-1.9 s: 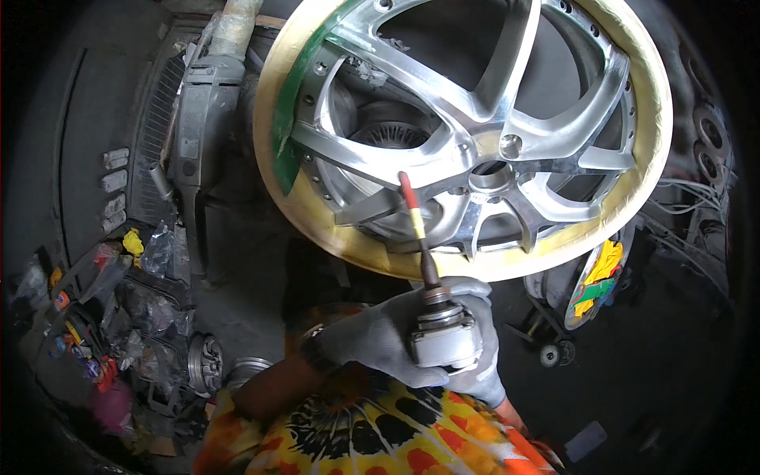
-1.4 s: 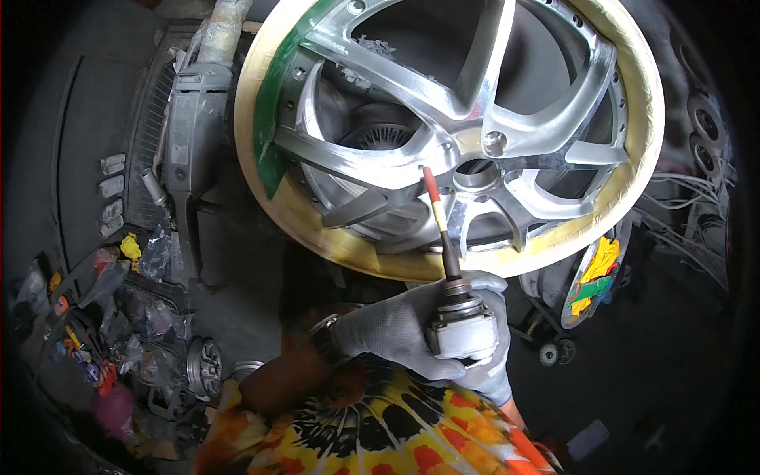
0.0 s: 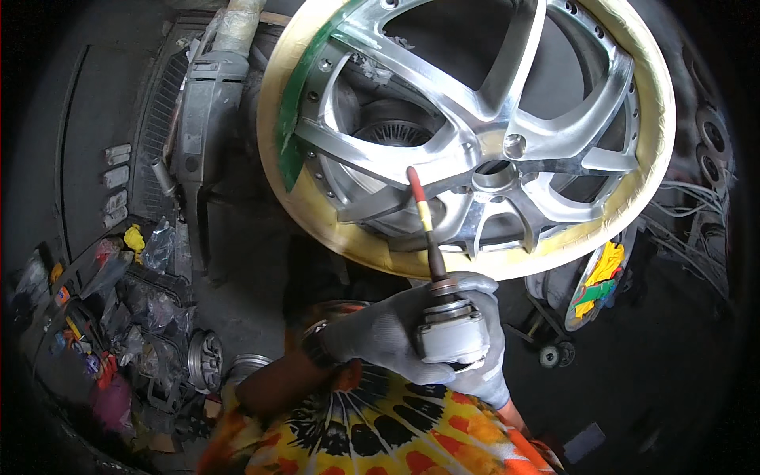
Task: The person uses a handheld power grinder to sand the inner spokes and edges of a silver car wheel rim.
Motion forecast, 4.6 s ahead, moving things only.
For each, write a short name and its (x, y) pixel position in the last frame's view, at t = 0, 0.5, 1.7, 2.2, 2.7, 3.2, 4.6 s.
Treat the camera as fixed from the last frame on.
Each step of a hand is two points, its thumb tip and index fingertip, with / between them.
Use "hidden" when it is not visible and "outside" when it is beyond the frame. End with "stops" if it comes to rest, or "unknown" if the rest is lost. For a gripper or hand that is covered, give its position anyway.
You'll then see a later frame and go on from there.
green and silver angle grinder with red sanding tip: (451, 334) (446, 363) (401, 438) (390, 437) (409, 377) (471, 327) (421, 338)
left hand: (443, 377)/(474, 330) (460, 417)/(491, 350) (338, 381)/(334, 378) (351, 458)/(399, 411) (401, 381)/(429, 344) (474, 325)/(485, 288) (407, 340)/(422, 301)
right hand: (419, 352)/(457, 293) (410, 372)/(447, 312) (359, 433)/(406, 417) (347, 427)/(392, 419) (385, 373)/(437, 347) (449, 330)/(490, 287) (419, 338)/(439, 303)

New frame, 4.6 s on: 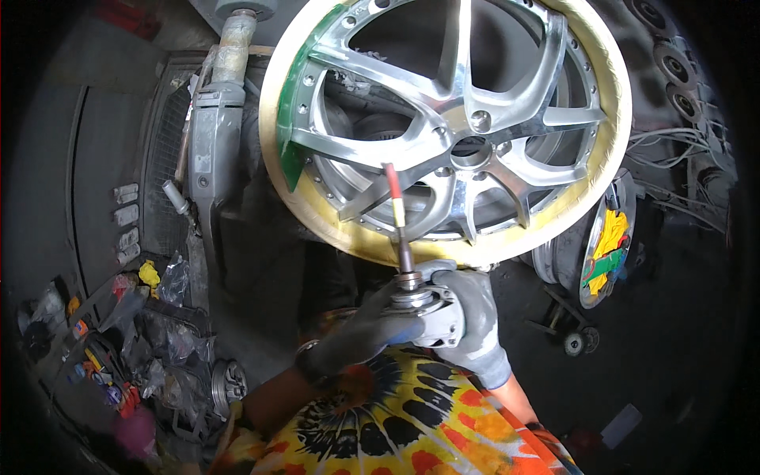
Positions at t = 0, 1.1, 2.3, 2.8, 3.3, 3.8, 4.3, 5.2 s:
green and silver angle grinder with red sanding tip: (430, 318) (484, 282) (488, 289) (442, 307) (487, 288) (457, 310) (474, 300) (446, 312)
left hand: (417, 322)/(428, 285) (461, 272)/(486, 245) (460, 275)/(489, 254) (413, 302)/(436, 273) (457, 277)/(484, 256) (424, 306)/(440, 281) (453, 307)/(464, 277) (424, 308)/(443, 283)
right hand: (428, 320)/(440, 278) (496, 287)/(498, 245) (478, 299)/(496, 249) (446, 310)/(450, 258) (475, 305)/(495, 244) (452, 320)/(458, 259) (463, 315)/(479, 253) (439, 325)/(457, 266)

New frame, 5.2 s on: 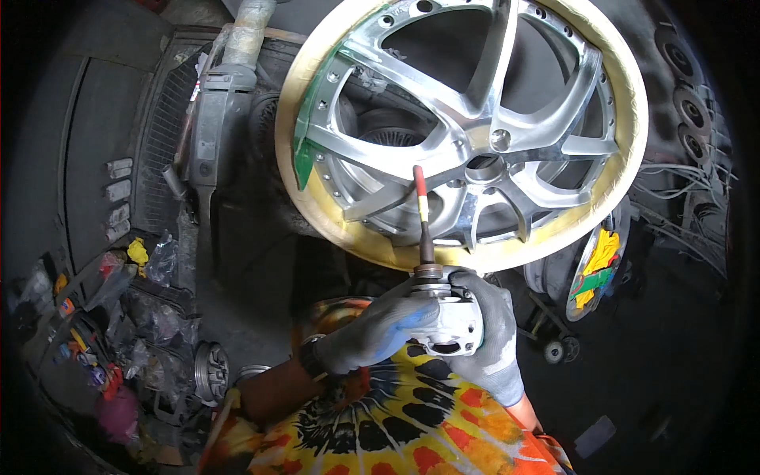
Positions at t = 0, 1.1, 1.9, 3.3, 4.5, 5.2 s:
green and silver angle grinder with red sanding tip: (445, 321) (358, 339) (380, 321) (356, 308) (383, 307) (383, 310)
left hand: (425, 315)/(444, 292) (358, 325)/(390, 301) (385, 296)/(414, 284) (347, 293)/(396, 271) (382, 285)/(419, 270) (380, 286)/(412, 272)
right hand: (437, 332)/(462, 279) (378, 344)/(387, 304) (398, 331)/(415, 300) (379, 316)/(386, 282) (403, 315)/(412, 280) (402, 316)/(410, 281)

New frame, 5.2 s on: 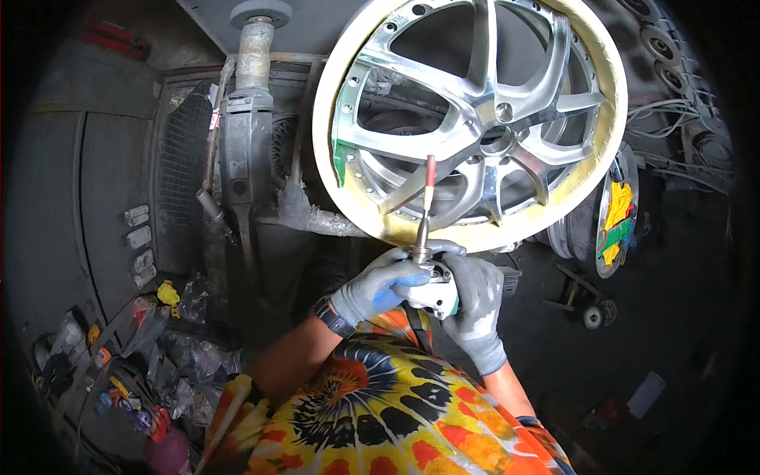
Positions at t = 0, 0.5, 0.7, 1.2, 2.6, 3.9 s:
green and silver angle grinder with red sanding tip: (431, 290) (451, 286) (442, 288) (460, 289) (385, 302) (552, 361)
left hand: (424, 265)/(450, 249) (437, 261)/(461, 252) (429, 264)/(451, 258) (461, 263)/(473, 264) (378, 274)/(403, 252) (501, 378)/(509, 343)
right hand: (448, 294)/(451, 256) (456, 288)/(464, 252) (447, 291)/(455, 253) (454, 292)/(469, 256) (395, 301)/(402, 259) (557, 397)/(554, 332)

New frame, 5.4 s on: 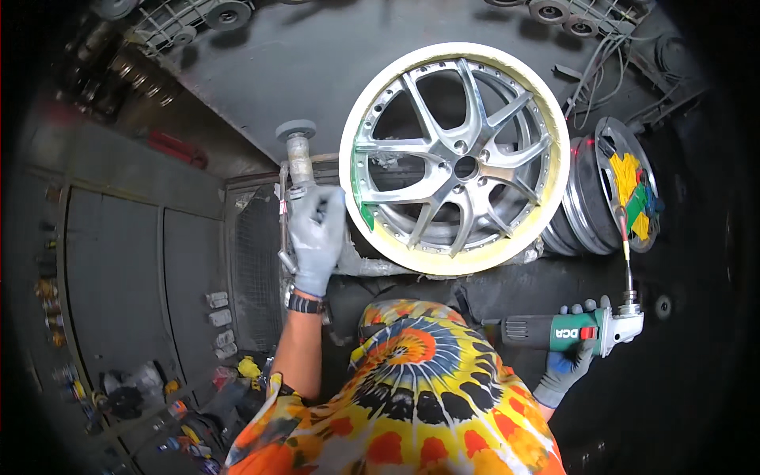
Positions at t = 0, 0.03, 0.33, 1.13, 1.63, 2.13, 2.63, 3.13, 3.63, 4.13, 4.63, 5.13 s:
green and silver angle grinder with red sanding tip: (578, 331) (579, 334) (582, 340) (597, 300) (618, 284) (609, 282) (599, 280) (600, 282) (602, 283) (578, 315) (555, 335) (554, 326)
left hand: (345, 196)/(345, 195) (334, 184)/(336, 184) (315, 156)/(318, 148) (357, 234)/(375, 233) (372, 246)/(385, 236) (370, 256)/(386, 245) (367, 262)/(377, 251) (352, 265)/(359, 264) (308, 259)/(314, 256) (284, 200)/(293, 195) (291, 169)/(300, 164) (280, 172)/(289, 164)
right hand: (590, 341)/(606, 296) (587, 344)/(606, 299) (582, 343)/(609, 309) (597, 309)/(619, 265) (620, 294)/(630, 249) (610, 292)/(614, 251) (604, 291)/(605, 249) (607, 292)/(611, 253) (605, 295)/(615, 252) (576, 327)/(596, 282) (546, 346)/(582, 303) (545, 336)/(586, 293)

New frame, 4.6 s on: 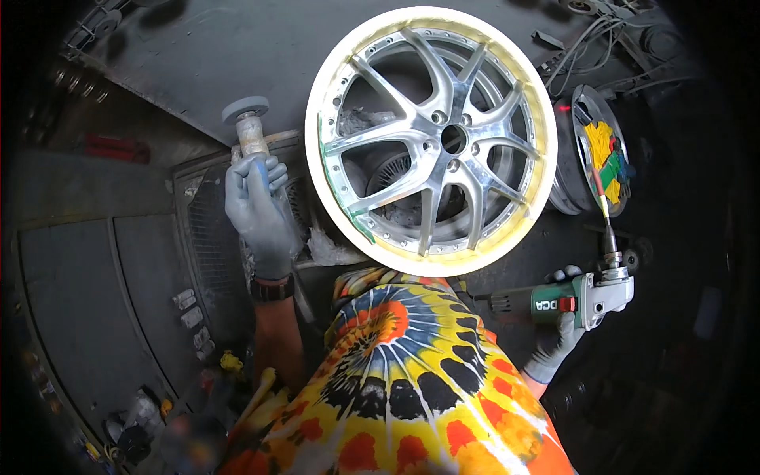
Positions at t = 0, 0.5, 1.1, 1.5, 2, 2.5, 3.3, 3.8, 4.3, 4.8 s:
green and silver angle grinder with red sanding tip: (570, 302) (571, 295) (574, 290) (574, 294) (603, 245) (619, 208) (596, 200) (592, 199) (580, 206) (546, 224)
left hand: (253, 162)/(264, 154) (243, 166)/(253, 155) (237, 153)/(253, 143) (435, 226)/(438, 201) (549, 305)/(544, 252) (586, 253)/(573, 211) (320, 237)/(310, 229) (347, 239)/(355, 238) (364, 245)/(363, 245) (497, 268)/(465, 230)
right hand: (567, 315)/(588, 266) (569, 307)/(593, 256) (570, 302)/(590, 253) (566, 307)/(596, 255) (613, 266)/(599, 200) (650, 236)/(605, 167) (589, 235)/(581, 178) (595, 229)/(578, 172) (582, 219)/(567, 166) (520, 269)/(511, 225)

